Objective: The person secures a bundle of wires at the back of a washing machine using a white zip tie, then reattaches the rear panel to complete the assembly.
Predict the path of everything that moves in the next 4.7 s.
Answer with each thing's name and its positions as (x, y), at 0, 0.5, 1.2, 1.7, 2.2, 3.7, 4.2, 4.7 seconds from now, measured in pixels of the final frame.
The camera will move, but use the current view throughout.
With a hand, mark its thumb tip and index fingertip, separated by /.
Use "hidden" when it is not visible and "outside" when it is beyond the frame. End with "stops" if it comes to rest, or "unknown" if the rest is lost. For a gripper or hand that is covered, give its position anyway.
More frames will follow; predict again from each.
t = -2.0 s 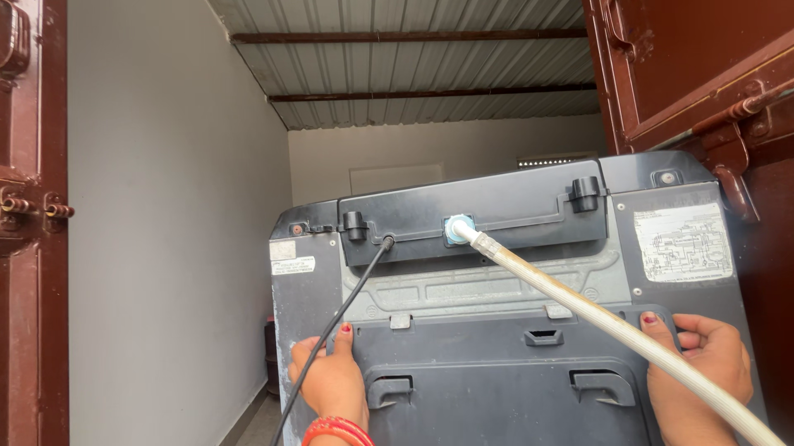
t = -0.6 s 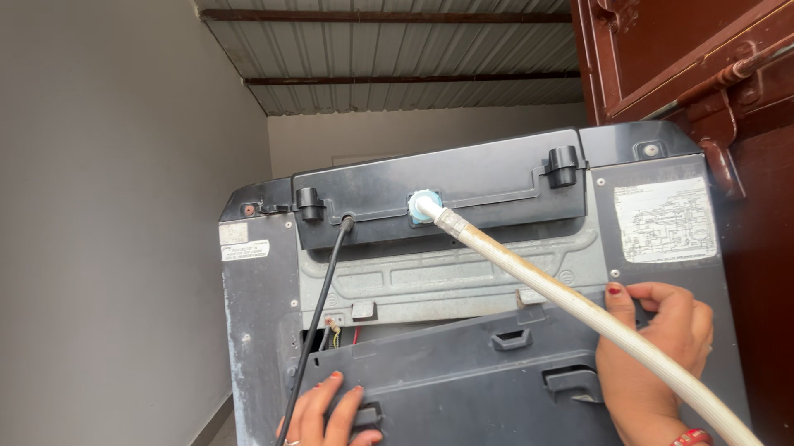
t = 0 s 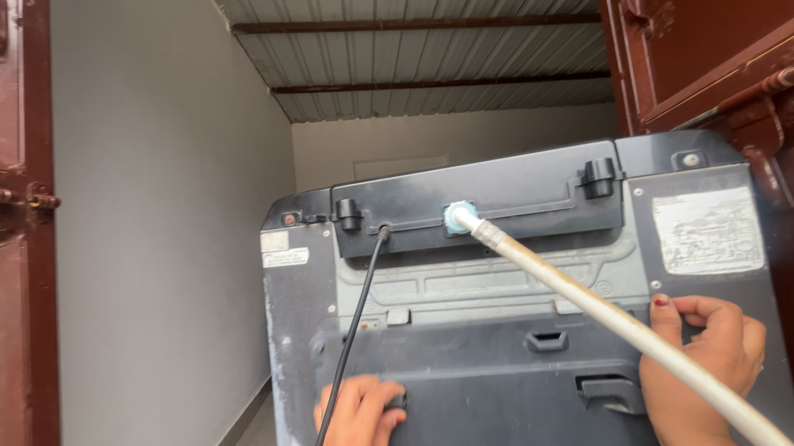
dark grey plastic rear panel: (509, 394) (505, 400) (494, 433) outside outside outside outside outside
left hand: (398, 419)/(393, 396) (400, 406)/(397, 384) (393, 397)/(392, 377) (389, 395)/(380, 293) (389, 392)/(357, 343) outside outside outside
right hand: (662, 314)/(677, 331) (614, 337)/(647, 330) (552, 381)/(569, 364) (543, 357)/(553, 309) (548, 356)/(560, 311) (545, 359)/(562, 306) (551, 352)/(583, 306) outside

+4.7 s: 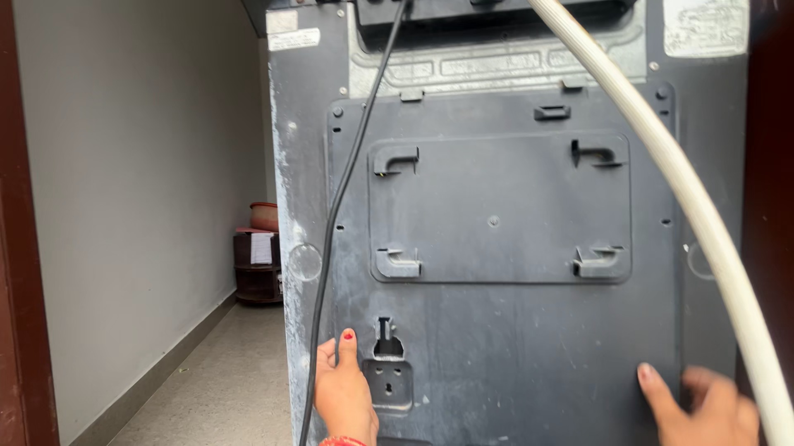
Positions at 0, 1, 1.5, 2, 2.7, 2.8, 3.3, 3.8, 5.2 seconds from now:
dark grey plastic rear panel: (499, 304) (483, 290) (480, 286) (478, 282) (470, 288) (468, 288) (469, 293) (469, 302) (469, 325)
left hand: (347, 332)/(344, 339) (340, 377)/(332, 377) unknown
right hand: (644, 370)/(693, 375) (639, 388)/(649, 403) unknown

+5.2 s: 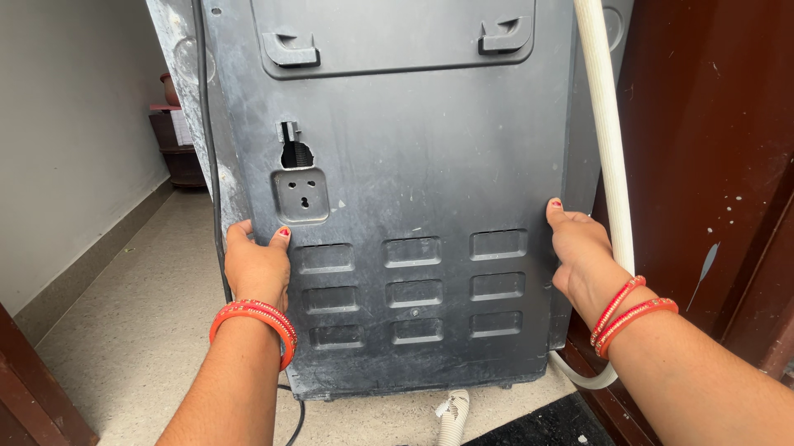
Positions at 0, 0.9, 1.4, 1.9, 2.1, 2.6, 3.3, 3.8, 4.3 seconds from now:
dark grey plastic rear panel: (399, 161) (403, 158) (357, 181) (388, 188) (389, 182) (382, 216) (357, 226) (362, 222) (368, 209)
left hand: (286, 233)/(256, 226) (291, 215)/(253, 219) (258, 224)/(219, 236) (245, 184)/(225, 197) (247, 162)/(202, 160) (197, 73)/(158, 77) outside outside (125, 18)/(132, 5)
right hand: (552, 200)/(548, 217) (569, 192)/(558, 218) (532, 213)/(530, 236) (531, 178)/(543, 198) (519, 166)/(564, 159) (472, 84)/(536, 19) (410, 24)/(438, 25) (402, 9)/outside (356, 11)/outside

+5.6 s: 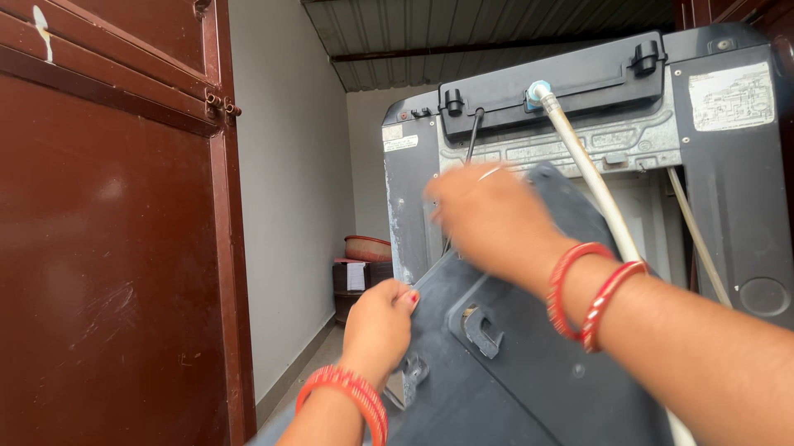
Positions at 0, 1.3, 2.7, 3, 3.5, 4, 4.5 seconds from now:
dark grey plastic rear panel: (509, 359) (361, 367) (395, 318) (420, 332) (487, 355) (540, 334) (554, 314)
left hand: (411, 293)/(410, 303) (411, 249)/(405, 238) (243, 245)/(228, 251) (280, 250)/(264, 254) (338, 305)/(328, 307) (371, 271)/(369, 281) (389, 325)/(397, 331)
right hand: (439, 220)/(446, 205) (399, 289)/(418, 252) (525, 291)/(524, 297) (553, 303)/(546, 315) (625, 267)/(612, 290) (700, 215)/(683, 235) (705, 215)/(698, 243)

